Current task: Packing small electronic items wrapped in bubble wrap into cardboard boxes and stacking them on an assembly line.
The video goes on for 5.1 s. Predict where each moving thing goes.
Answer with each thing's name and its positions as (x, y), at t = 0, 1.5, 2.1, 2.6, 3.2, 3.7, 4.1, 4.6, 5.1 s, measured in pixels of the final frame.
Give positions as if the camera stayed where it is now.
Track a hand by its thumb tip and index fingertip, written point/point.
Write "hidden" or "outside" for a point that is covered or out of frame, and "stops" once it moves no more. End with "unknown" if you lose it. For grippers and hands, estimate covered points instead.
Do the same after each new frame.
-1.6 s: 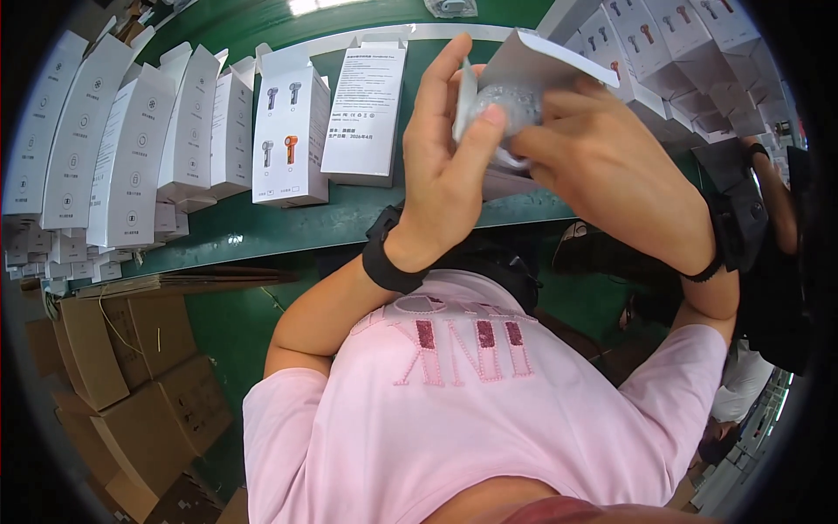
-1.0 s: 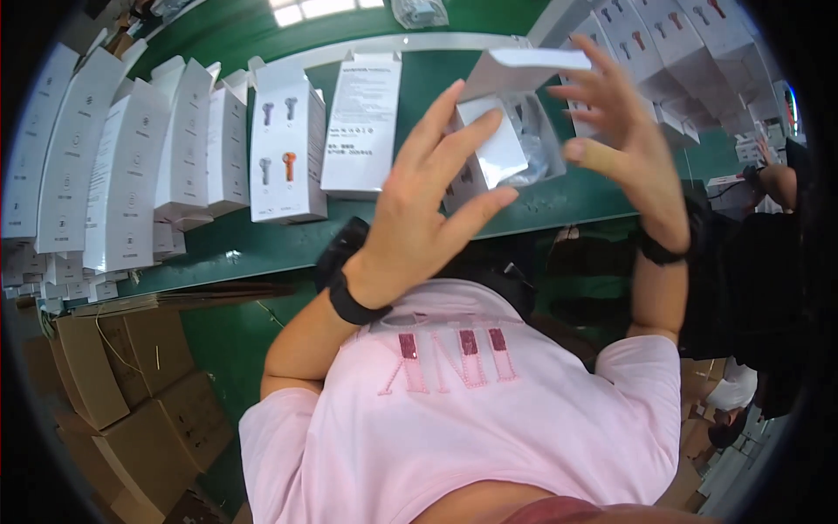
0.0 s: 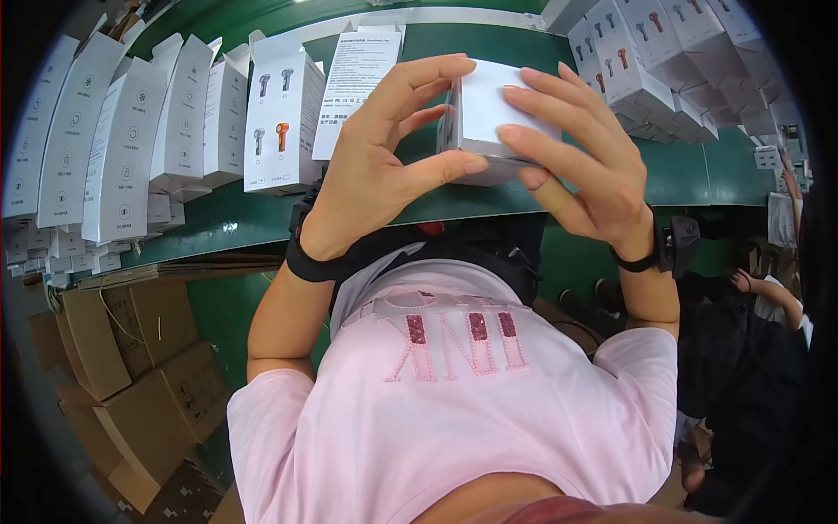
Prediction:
white fan box: (504, 121) (725, 181) (712, 156) stops
white fan box: hidden outside outside outside outside outside outside outside (522, 95)
left hand: (478, 168)/(462, 70) outside outside outside (274, 183)/(215, 129) (336, 260)/(321, 247) (330, 242)/(304, 236) (298, 203)/(198, 174) (380, 155)/(318, 83)
right hand: (536, 165)/(506, 134) (734, 178)/(757, 198) (751, 183)/(770, 196) (469, 71)/outside outside outside outside outside (505, 75)/(570, 15)

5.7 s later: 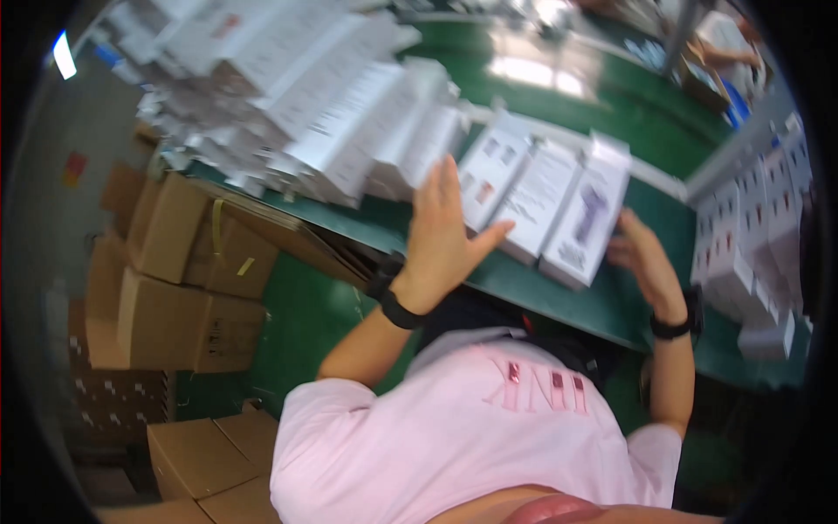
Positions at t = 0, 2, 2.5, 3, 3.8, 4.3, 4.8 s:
white fan box: (585, 216) outside (578, 149) (472, 178) stops
left hand: (504, 234)/(452, 166) (207, 3)/outside (488, 324)/(497, 220) (493, 255)/(472, 205) (498, 306)/(503, 287) (494, 302)/(492, 286) (491, 282)/(489, 272)

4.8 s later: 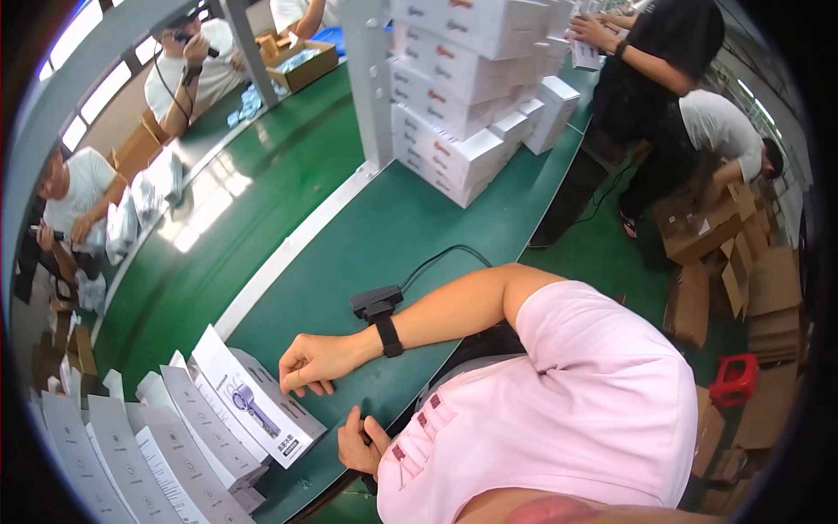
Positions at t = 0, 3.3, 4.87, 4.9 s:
left hand: (367, 415)/(357, 410) (437, 381)/(438, 360) (468, 348)/(463, 315) (467, 349)/(461, 316)
right hand: (286, 388)/(293, 396) (566, 135)/(510, 164) (336, 90)/(338, 69) (340, 86)/(348, 69)

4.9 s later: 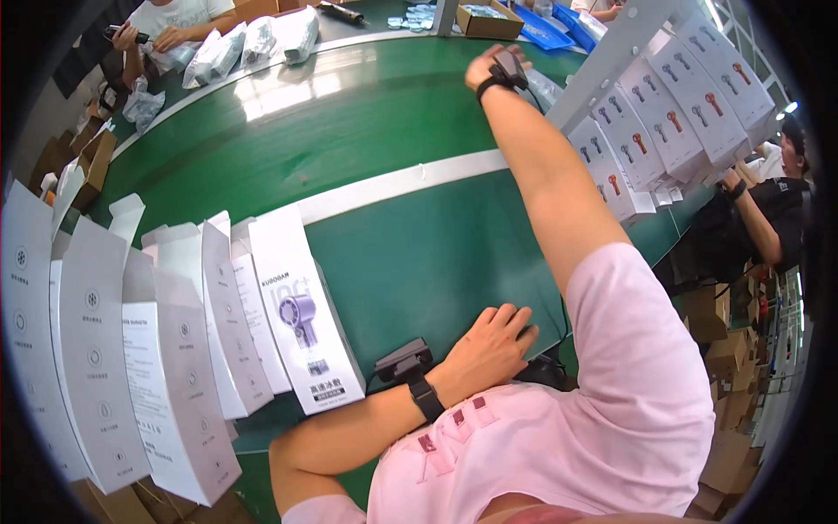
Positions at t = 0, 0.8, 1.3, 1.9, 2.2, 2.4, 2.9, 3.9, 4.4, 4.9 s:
bubble-wrapped blue handheld fan: (541, 88) (433, 132) (463, 301) (489, 347) (486, 357) (489, 363) (351, 158) (281, 47) stops
left hand: (522, 362)/(535, 330) (472, 268)/(482, 239) (451, 358)/(405, 295) (442, 402)/(427, 324) (381, 399)/(456, 328) (397, 408)/(456, 330) (405, 418)/(386, 380) (378, 426)/(370, 420) (371, 416)/(363, 405) (350, 395)/(348, 388)
right hand: (500, 62)/(516, 52) (439, 145)/(437, 95) (589, 253)/(585, 217) (496, 334)/(517, 281) (492, 385)/(479, 358) (511, 297)/(516, 259) (390, 103)/(385, 116) (267, 70)/(271, 54) (356, 159)/(360, 100) (386, 266)/(377, 223)

